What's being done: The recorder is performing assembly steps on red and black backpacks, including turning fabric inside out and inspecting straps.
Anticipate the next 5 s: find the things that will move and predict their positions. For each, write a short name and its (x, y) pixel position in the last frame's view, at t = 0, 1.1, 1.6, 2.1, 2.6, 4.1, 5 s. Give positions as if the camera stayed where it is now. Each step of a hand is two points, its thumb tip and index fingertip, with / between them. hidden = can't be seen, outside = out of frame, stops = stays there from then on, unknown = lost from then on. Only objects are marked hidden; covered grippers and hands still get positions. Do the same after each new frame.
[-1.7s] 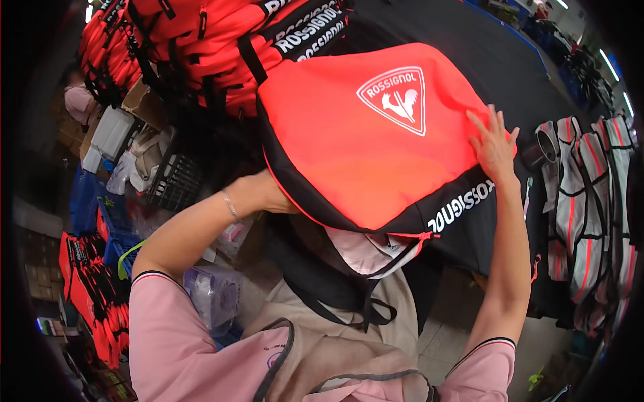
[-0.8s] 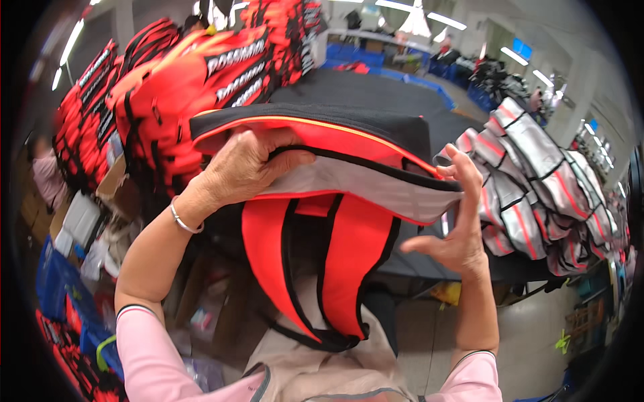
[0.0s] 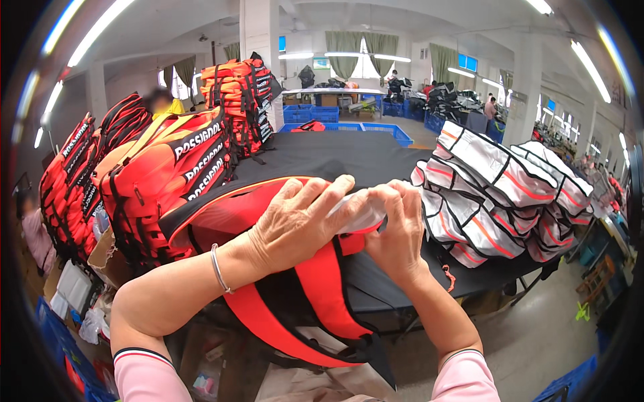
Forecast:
red and black backpack: (282, 236) (299, 256) (290, 261) (294, 268) (302, 244) (326, 229) (324, 243)
left hand: (331, 222)/(355, 183) (293, 257)/(285, 253) (333, 295)/(336, 242) (324, 306)/(336, 267) (224, 278)/(234, 254) (285, 245)/(304, 232) (289, 255)/(302, 240)
right hand: (378, 218)/(377, 189) (336, 270)/(330, 264) (345, 211)/(346, 209) (327, 217)/(329, 214) (385, 168)/(387, 162) (305, 231)/(312, 238) (296, 227)/(287, 217)

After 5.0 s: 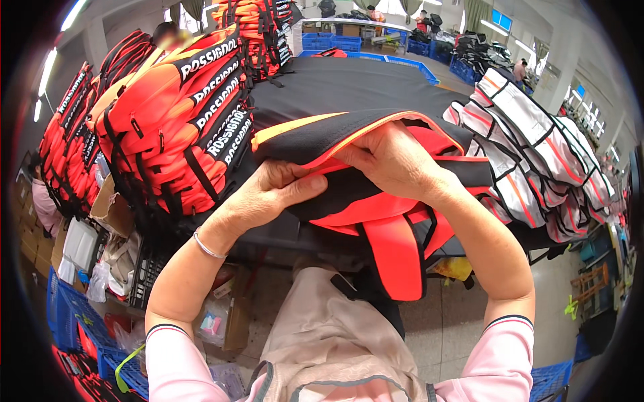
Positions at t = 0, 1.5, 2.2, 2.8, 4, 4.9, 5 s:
red and black backpack: (367, 176) (381, 120) (325, 253) (325, 232) (329, 254) (338, 253) (338, 254)
left hand: (323, 188)/(338, 170) (173, 57)/(206, 65) (272, 212)/(258, 197) (322, 170)/(340, 151) (341, 236)/(339, 224) (354, 207)/(357, 203) (353, 206)/(355, 203)
right hand: (334, 154)/(322, 141) (451, 139)/(449, 127) (387, 233)/(398, 205) (379, 161)/(371, 165) (366, 225)/(367, 215) (400, 202)/(400, 194) (413, 198)/(413, 191)

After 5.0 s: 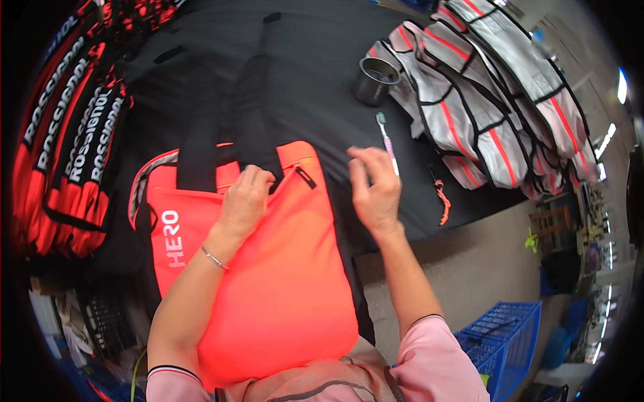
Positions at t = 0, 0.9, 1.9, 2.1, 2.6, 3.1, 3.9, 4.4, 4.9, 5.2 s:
red and black backpack: (260, 261) (250, 257) (248, 257) (247, 257) (246, 262) (249, 264) (250, 258) stops
black thread snips with orange cord: (436, 176) (346, 140) (316, 114) (311, 109) (263, 137) (244, 160) (245, 158) (247, 161) (243, 158) (240, 165)
left hand: (268, 184)/(270, 180) (272, 184)/(267, 181) (268, 182)/(265, 179) (314, 221)/(304, 222) (212, 204)/(207, 201) (212, 204)/(209, 193) (219, 192)/(216, 194) (212, 197)/(210, 192) (210, 194)/(211, 185) (206, 186)/(206, 173)
right hand: (355, 166)/(355, 155) (353, 150)/(340, 131) (293, 164)/(295, 154) (291, 123)/(297, 110) (257, 142)/(260, 144) (245, 170)/(252, 170) (244, 166)/(250, 167) (243, 164)/(247, 154) (240, 164)/(251, 150) (236, 172)/(248, 160)

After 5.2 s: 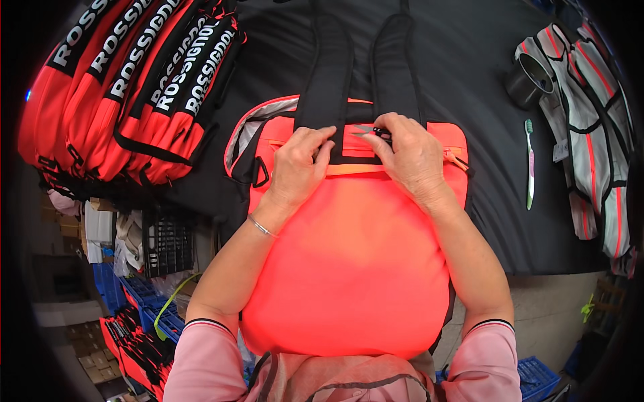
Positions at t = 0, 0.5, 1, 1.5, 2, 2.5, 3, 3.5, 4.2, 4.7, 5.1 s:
black thread snips with orange cord: (374, 132) (346, 138) (348, 139) (344, 138) (349, 135) (360, 128) stops
left hand: (326, 144)/(329, 130) (315, 141)/(311, 126) (288, 182)/(293, 166) (289, 180)/(297, 165) (290, 174)/(295, 160) (299, 134)/(295, 133) (296, 132)/(293, 129) (276, 128)/(273, 124) (295, 134)/(293, 128) (297, 138)/(295, 128) (294, 137)/(290, 133)
right hand: (366, 138)/(383, 129) (349, 143)/(361, 136) (352, 142)/(366, 137) (350, 140)/(361, 139) (350, 132)/(365, 130) (353, 132)/(370, 126) stops

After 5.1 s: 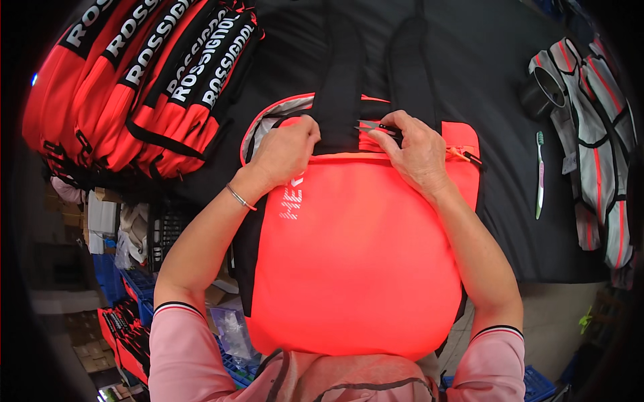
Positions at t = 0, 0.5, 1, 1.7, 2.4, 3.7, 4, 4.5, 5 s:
black thread snips with orange cord: (378, 127) (376, 127) (376, 128) (343, 127) (333, 132) (337, 121) (371, 100) (343, 121) (340, 124)
left hand: (313, 136)/(309, 132) (314, 133)/(313, 128) (309, 135)/(305, 138) (313, 136)/(310, 132) (314, 132)/(310, 130) (303, 126)/(299, 126) (320, 129)/(308, 122) (307, 157)/(310, 147) (293, 136)/(299, 125)
right hand: (374, 132)/(389, 125) (371, 131)/(387, 125) (373, 132)/(388, 125) (342, 134)/(356, 124) (338, 134)/(349, 127) (339, 123)/(355, 119) (351, 96)/(358, 101) (340, 126)/(353, 115) (340, 129)/(355, 122)

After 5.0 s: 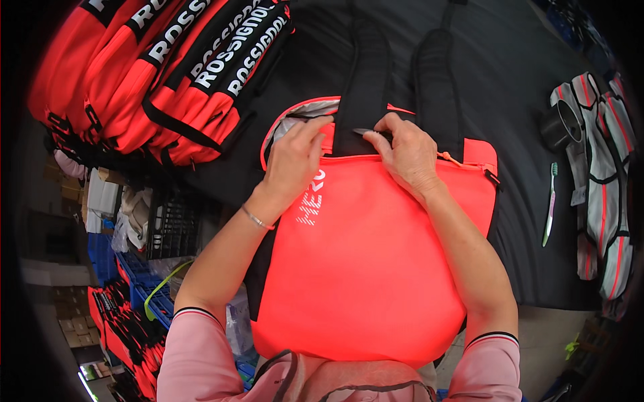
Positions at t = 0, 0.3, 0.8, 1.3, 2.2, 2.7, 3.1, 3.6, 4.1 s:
black thread snips with orange cord: (368, 133) (373, 125) (391, 130) (386, 165) (386, 160) (391, 159) (356, 170) (351, 181) (347, 178)
left hand: (320, 139)/(328, 128) (329, 121)/(326, 115) (321, 186)/(327, 154) (321, 172)/(327, 162) (286, 209)/(299, 218) (284, 204)/(294, 215) (319, 187)/(325, 184) (329, 191)/(326, 183) (331, 197)/(332, 188)
right hand: (368, 138)/(384, 133) (368, 130)/(385, 126) (377, 139)/(384, 129) (374, 174)/(376, 168) (379, 168)/(382, 165) (381, 166)/(383, 163) (343, 179)/(341, 182) (335, 193)/(330, 203) (340, 195)/(340, 209)

